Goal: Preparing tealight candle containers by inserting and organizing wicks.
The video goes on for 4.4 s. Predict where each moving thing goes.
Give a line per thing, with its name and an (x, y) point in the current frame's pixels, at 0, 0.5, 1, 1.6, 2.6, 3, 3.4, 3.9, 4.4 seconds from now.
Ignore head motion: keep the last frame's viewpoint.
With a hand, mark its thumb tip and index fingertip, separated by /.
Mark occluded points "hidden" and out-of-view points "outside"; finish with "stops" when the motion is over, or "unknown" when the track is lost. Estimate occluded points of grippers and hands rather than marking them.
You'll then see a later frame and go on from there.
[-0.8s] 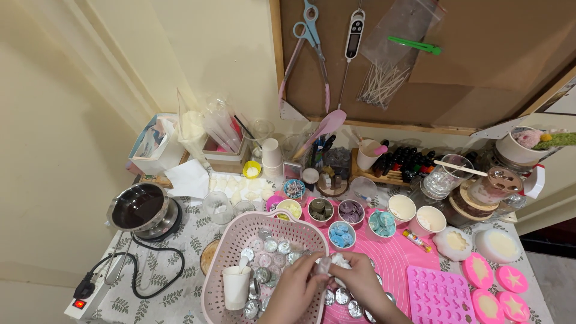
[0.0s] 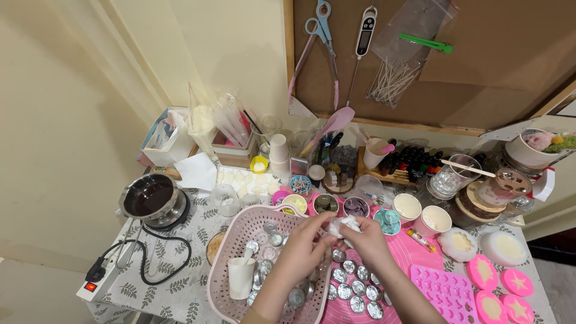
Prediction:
crumpled white tissue: (345, 227) (348, 224) (356, 210) (374, 205) (367, 204) (356, 217) (354, 214) (358, 203) (363, 211)
small clear plastic tealight cup: (330, 227) (332, 223) (335, 209) (355, 206) (341, 202) (334, 206) (331, 214) (332, 216) (334, 217)
left hand: (333, 237)/(331, 215) (330, 218)/(333, 223) (342, 219)/(344, 195) (353, 219)/(349, 184) (348, 209)/(346, 198) (337, 207)/(346, 205) (338, 221)/(330, 200) (348, 230)/(329, 201) (348, 239)/(330, 201)
right hand: (339, 227)/(335, 228) (336, 225)/(346, 209) (350, 221)/(351, 204) (364, 213)/(365, 204) (357, 208)/(360, 195) (344, 218)/(346, 202) (347, 216)/(345, 221) (355, 206)/(351, 201) (356, 217)/(352, 212)

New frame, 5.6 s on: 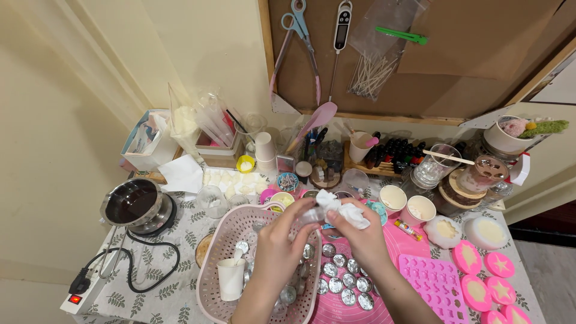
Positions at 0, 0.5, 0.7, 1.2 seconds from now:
crumpled white tissue: (343, 209) (344, 208) (338, 214) (349, 224)
small clear plastic tealight cup: (312, 215) (319, 218) (318, 215) (330, 231)
left hand: (315, 223)/(308, 199) (322, 230)/(307, 203) (327, 227)/(315, 201) (333, 249)/(331, 221)
right hand: (332, 215)/(330, 207) (336, 214)/(331, 206) (331, 217)/(327, 212) (338, 232)/(335, 230)

